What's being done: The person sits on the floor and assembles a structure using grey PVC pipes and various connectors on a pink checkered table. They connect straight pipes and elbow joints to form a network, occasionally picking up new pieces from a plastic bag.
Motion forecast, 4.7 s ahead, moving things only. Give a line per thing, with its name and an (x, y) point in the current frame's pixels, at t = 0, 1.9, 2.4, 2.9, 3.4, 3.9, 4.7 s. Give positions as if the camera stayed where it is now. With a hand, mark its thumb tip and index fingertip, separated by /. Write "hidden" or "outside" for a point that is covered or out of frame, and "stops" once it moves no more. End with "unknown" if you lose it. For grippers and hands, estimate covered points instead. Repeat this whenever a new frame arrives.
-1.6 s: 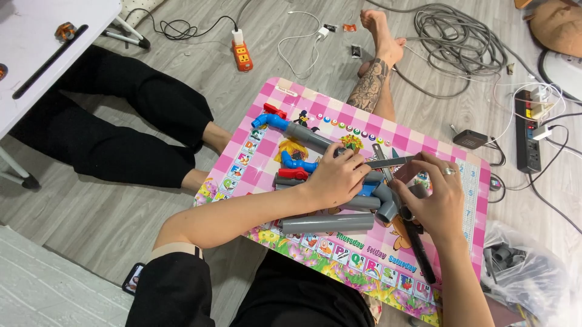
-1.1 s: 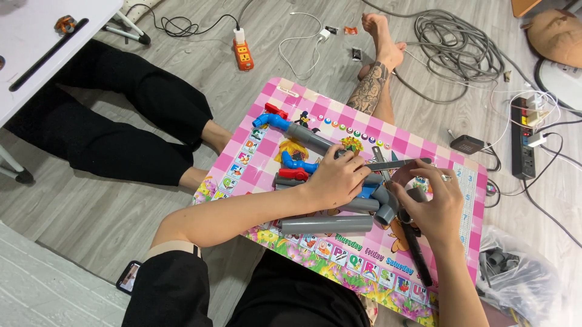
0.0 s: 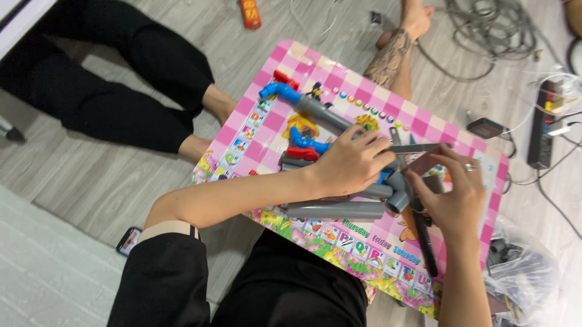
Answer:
grey pipe with blue tap and red handle: (341, 154) (366, 154) (366, 154) (346, 159) (347, 157) (346, 158) (352, 150)
folded brown sandpaper: (421, 164) hidden (459, 180) (446, 173) (437, 174) (434, 174) (427, 175)
left hand: (379, 163)/(389, 156) (144, 204)/(141, 200) (321, 142)/(328, 127) (381, 174)/(394, 159) (387, 160)/(404, 144) (388, 168)/(406, 150) (398, 171)/(400, 155)

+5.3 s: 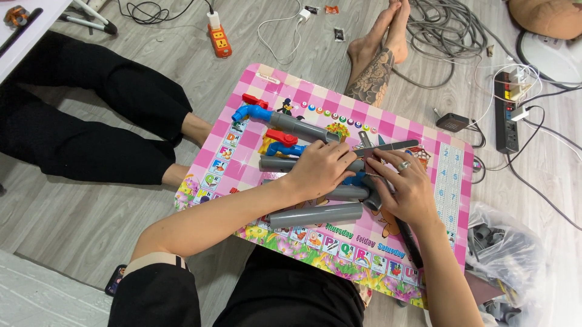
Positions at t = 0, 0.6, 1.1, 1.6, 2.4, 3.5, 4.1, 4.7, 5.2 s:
folded brown sandpaper: (374, 167) (371, 161) (370, 169) (370, 169) (372, 171) (367, 172) (368, 170) (361, 169) (361, 170)
left hand: (355, 170)/(354, 154) (353, 169)/(353, 155) (354, 171)/(353, 156) (355, 171)/(353, 156) (356, 174)/(355, 158) (357, 172)/(354, 158) (79, 154)/(67, 166) (126, 242)/(107, 272) (132, 246)/(116, 274)
right hand: (369, 177)/(367, 160) (370, 177)/(367, 161) (362, 179)/(371, 152) (363, 179)/(374, 150) (372, 174)/(371, 160) (367, 176)/(370, 161) (371, 177)/(367, 159) (366, 175)/(361, 160) (366, 176)/(362, 161)

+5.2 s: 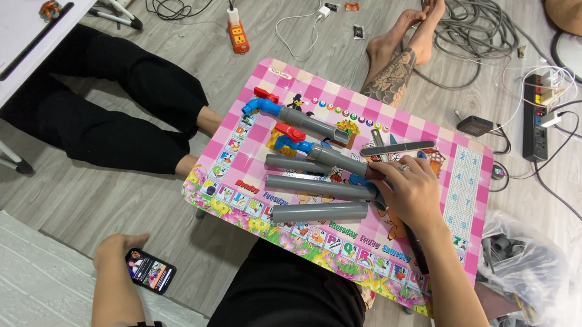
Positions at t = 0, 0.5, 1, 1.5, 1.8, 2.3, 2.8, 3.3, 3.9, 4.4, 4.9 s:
folded brown sandpaper: (374, 173) (373, 173) (373, 173) (372, 173) (374, 172) (374, 174) (376, 176) (376, 172) (379, 173) (386, 166) (389, 161)
black smartphone: (150, 271) (158, 273) (151, 244) (151, 244) (150, 242) (143, 230) stops
left hand: (148, 237)/(132, 262) (162, 253)/(148, 260) (164, 232)/(118, 237) (163, 234)/(117, 234) (164, 236)/(123, 238) (144, 211)/(119, 216) (340, 270)/(350, 277) (418, 316)/(400, 319) (353, 173)/(358, 156) (359, 164)/(363, 147) (365, 160)/(370, 146)
right hand: (378, 179)/(374, 164) (374, 176)/(372, 162) (374, 174)/(371, 161) (375, 174)/(371, 161) (375, 174)/(373, 160) (379, 182)/(374, 164) (381, 181)/(378, 164) (381, 181)/(378, 164) (378, 173)/(379, 165) (373, 179)/(392, 160) (375, 172)/(390, 156)

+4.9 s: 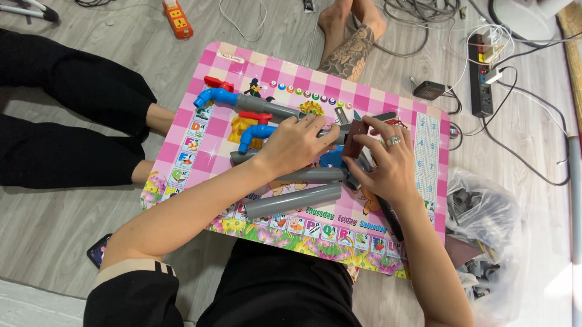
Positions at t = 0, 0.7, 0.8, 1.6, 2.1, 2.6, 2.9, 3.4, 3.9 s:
right hand: (343, 153)/(355, 135) (340, 160)/(349, 142) (344, 157)/(353, 139) (350, 151)/(357, 133) (344, 155)/(348, 134) (342, 157)/(346, 135) (350, 147)/(361, 124) (341, 156)/(343, 138) (341, 152)/(345, 133)

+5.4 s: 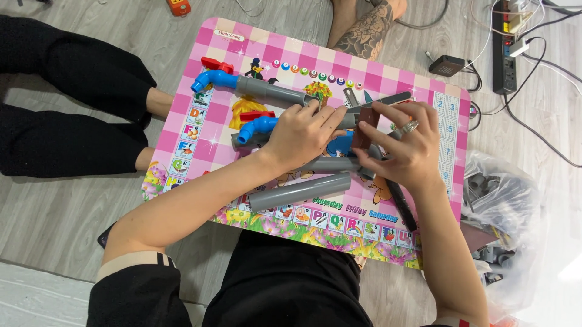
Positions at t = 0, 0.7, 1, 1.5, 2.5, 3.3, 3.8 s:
folded brown sandpaper: (365, 128) (358, 129) (360, 128) (361, 130) (356, 138) (355, 133) (358, 131)

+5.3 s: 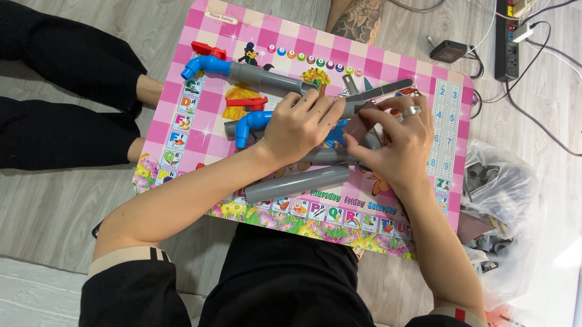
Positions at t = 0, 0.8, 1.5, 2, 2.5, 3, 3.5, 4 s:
folded brown sandpaper: (360, 124) (353, 131) (356, 133) (353, 138) (352, 139) (353, 138) (400, 104) (383, 110)
right hand: (342, 126)/(364, 113) (340, 140)/(358, 122) (343, 146)/(356, 125) (344, 148)/(355, 128) (342, 148)/(355, 128) (345, 146)/(355, 126) (389, 118)/(401, 99) (371, 124)/(386, 102)

